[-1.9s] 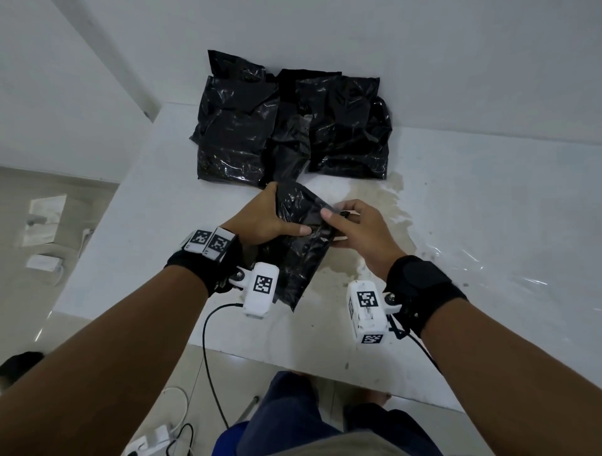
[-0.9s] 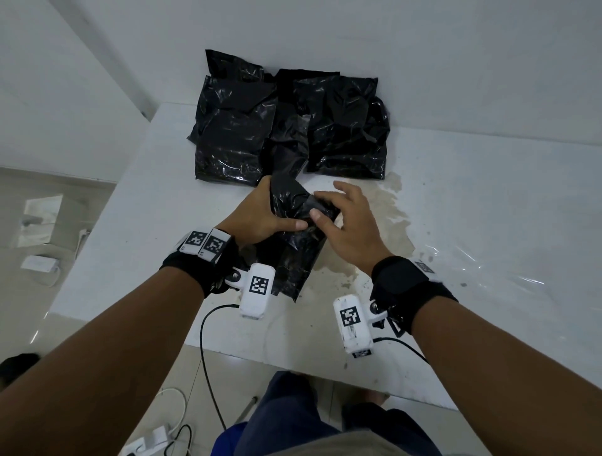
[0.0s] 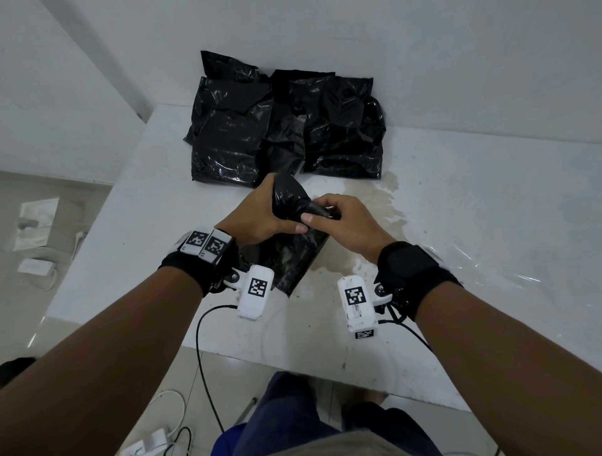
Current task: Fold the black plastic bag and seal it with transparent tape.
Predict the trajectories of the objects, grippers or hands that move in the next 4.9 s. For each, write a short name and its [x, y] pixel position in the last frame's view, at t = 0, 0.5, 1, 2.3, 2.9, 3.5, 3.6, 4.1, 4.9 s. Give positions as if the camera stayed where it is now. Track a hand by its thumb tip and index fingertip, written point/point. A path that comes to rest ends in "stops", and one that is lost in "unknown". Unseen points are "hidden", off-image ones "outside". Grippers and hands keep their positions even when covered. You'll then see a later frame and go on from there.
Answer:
folded black plastic bag: [293, 235] [293, 239] [311, 212] [326, 196] [320, 183] [332, 193] [330, 194] [335, 198] [339, 204]
left hand: [304, 227]/[290, 186] [303, 233]/[294, 190] [276, 199]/[270, 182] [284, 208]/[287, 216] [274, 184]/[271, 198] [309, 197]/[310, 192] [303, 192]/[307, 191] [299, 192]/[309, 199] [308, 210]/[322, 213]
right hand: [303, 214]/[305, 211] [306, 215]/[312, 207] [329, 200]/[328, 205] [352, 196]/[344, 199] [345, 193]/[337, 203] [330, 197]/[355, 201] [340, 199]/[353, 202] [349, 210]/[356, 207] [396, 202]/[372, 216]

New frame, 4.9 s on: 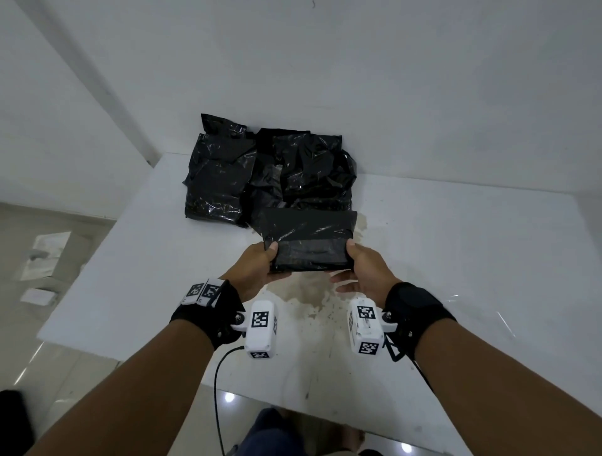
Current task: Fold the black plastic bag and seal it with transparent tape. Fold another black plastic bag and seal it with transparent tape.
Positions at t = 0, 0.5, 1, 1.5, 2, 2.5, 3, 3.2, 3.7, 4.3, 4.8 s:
folded black plastic bag: [309, 240] [267, 237] [146, 252] [89, 295] [90, 276] stops
black plastic bag: [315, 167] [315, 167] [315, 167] [315, 167] [315, 167] [315, 167] [315, 167] [310, 167] [306, 163] [321, 166] [310, 194]
left hand: [274, 243]/[287, 246] [237, 249]/[237, 256] [126, 282]/[124, 280] [80, 324]/[78, 332] [94, 276]/[87, 280] [228, 217]/[225, 219] [271, 193]/[268, 193] [279, 184]/[274, 182] [276, 189]/[272, 184] [286, 151]/[288, 161] [286, 169]/[294, 164]
right hand: [349, 238]/[331, 250] [299, 226]/[289, 240] [171, 241]/[174, 242] [120, 274]/[122, 264] [176, 252]/[183, 242] [300, 218]/[310, 210] [319, 185]/[329, 182] [313, 167]/[330, 170] [287, 160]/[317, 172] [315, 180]/[327, 170] [326, 189]/[324, 187]

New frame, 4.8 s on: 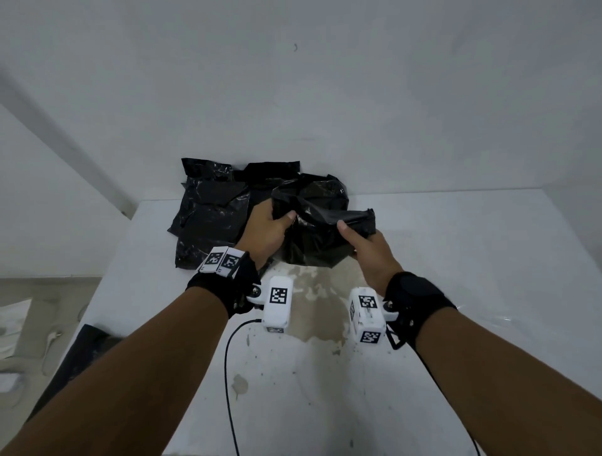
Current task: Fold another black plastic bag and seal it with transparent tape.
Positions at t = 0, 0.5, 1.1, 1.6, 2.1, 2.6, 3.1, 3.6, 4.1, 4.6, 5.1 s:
black plastic bag: [320, 230] [316, 246] [316, 248] [321, 242] [308, 235] [297, 235] [313, 256] [313, 296] [313, 290] [317, 308] [316, 304]
left hand: [293, 210]/[301, 204] [276, 215]/[285, 219] [279, 221]/[280, 219] [268, 194]/[264, 202] [295, 234]/[298, 224] [267, 209]/[273, 209] [281, 244]/[286, 238] [280, 284]/[282, 279] [281, 278]/[280, 269] [271, 278]/[279, 272] [265, 277]/[281, 271]
right hand: [339, 224]/[334, 222] [343, 225]/[340, 224] [352, 221]/[346, 222] [361, 201]/[348, 222] [327, 195]/[297, 215] [317, 231]/[314, 220] [325, 237]/[322, 233] [331, 282]/[330, 279] [332, 265]/[330, 263] [355, 275]/[339, 267] [346, 229]/[339, 253]

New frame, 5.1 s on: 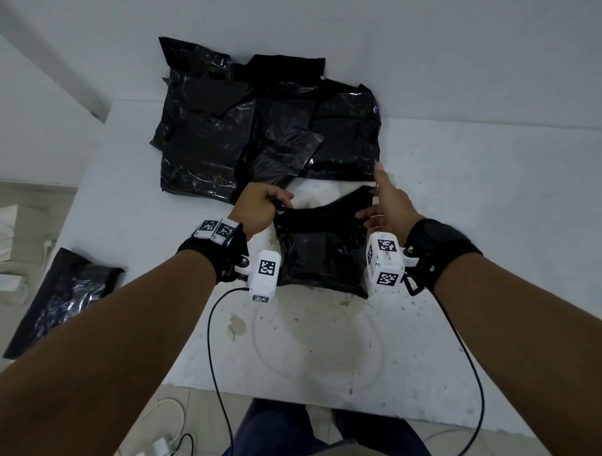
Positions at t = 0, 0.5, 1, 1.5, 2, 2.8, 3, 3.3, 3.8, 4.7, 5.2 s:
left hand: [270, 212]/[290, 208] [290, 189]/[285, 215] [299, 210]/[296, 208] [293, 211]/[289, 207] [307, 203]/[280, 202] [307, 212]/[309, 194] [310, 214]/[312, 200] [302, 208]/[305, 208] [297, 204]/[299, 205] [298, 224]/[287, 202] [292, 220]/[284, 206]
right hand: [378, 163]/[362, 192] [353, 206]/[359, 197] [353, 205]/[363, 191] [361, 217]/[365, 197] [361, 218]/[372, 204] [333, 209]/[341, 187] [330, 220]/[338, 217] [334, 219]/[345, 220] [351, 241]/[354, 233] [360, 226]/[356, 229] [364, 221]/[356, 225]

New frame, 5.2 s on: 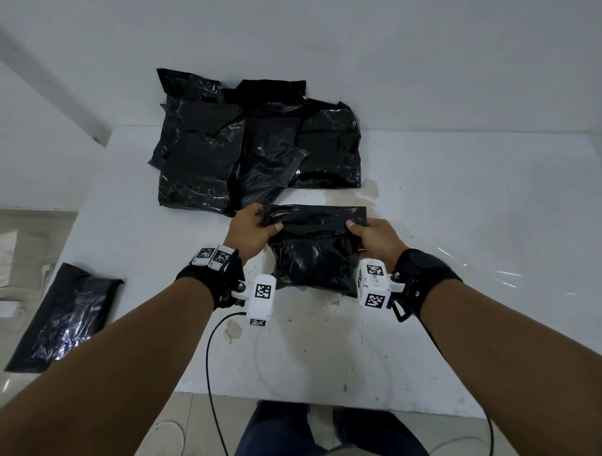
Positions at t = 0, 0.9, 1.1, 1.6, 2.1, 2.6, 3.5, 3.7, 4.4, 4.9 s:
black plastic bag: [315, 246] [316, 251] [315, 251] [315, 251] [323, 256] [336, 259] [349, 247] [344, 240] [352, 240] [399, 235]
left hand: [282, 227]/[274, 214] [287, 236]/[279, 228] [289, 238]/[279, 234] [283, 203]/[279, 199] [318, 234]/[316, 209] [327, 235]/[325, 227] [335, 235]/[323, 226] [313, 223]/[304, 222] [327, 214]/[331, 207] [387, 193]/[384, 184]
right hand: [348, 224]/[342, 228] [353, 230]/[358, 240] [353, 231]/[362, 241] [352, 233]/[357, 241] [365, 244]/[371, 241] [383, 249]/[384, 245] [378, 229]/[372, 228] [382, 221]/[373, 222] [397, 213]/[399, 223] [488, 217]/[479, 230]

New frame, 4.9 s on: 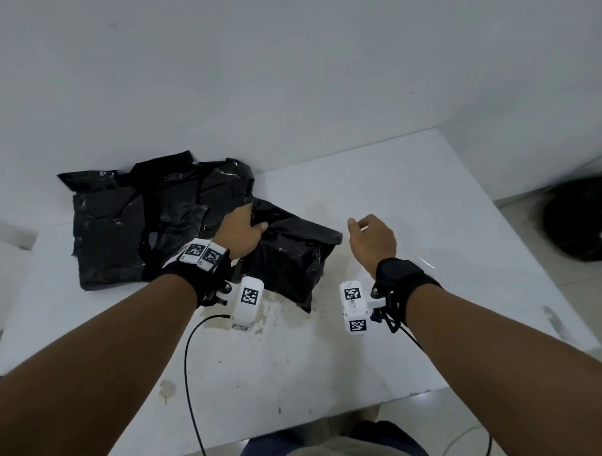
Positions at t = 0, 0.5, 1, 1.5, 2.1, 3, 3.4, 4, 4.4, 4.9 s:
black plastic bag: [290, 252] [363, 233] [379, 238] [379, 236] [379, 238] [381, 238] [377, 240] [376, 241] [374, 240] [361, 235]
transparent tape strip: hidden hidden [450, 242] [451, 242] [467, 241] hidden hidden hidden hidden hidden
left hand: [265, 221]/[264, 213] [339, 200]/[336, 197] [357, 204]/[353, 202] [359, 202]/[354, 198] [357, 203]/[353, 199] [357, 205]/[354, 200] [355, 207]/[349, 201] [354, 206]/[350, 201] [351, 205]/[347, 200] [338, 199]/[335, 195]
right hand: [354, 216]/[355, 229] [469, 242]/[486, 232] [467, 251]/[481, 245] [459, 252]/[469, 247] [474, 249]/[482, 256] [477, 250]/[482, 259] [475, 247]/[482, 254] [460, 246]/[457, 250] [466, 248]/[470, 249] [463, 221]/[469, 227]

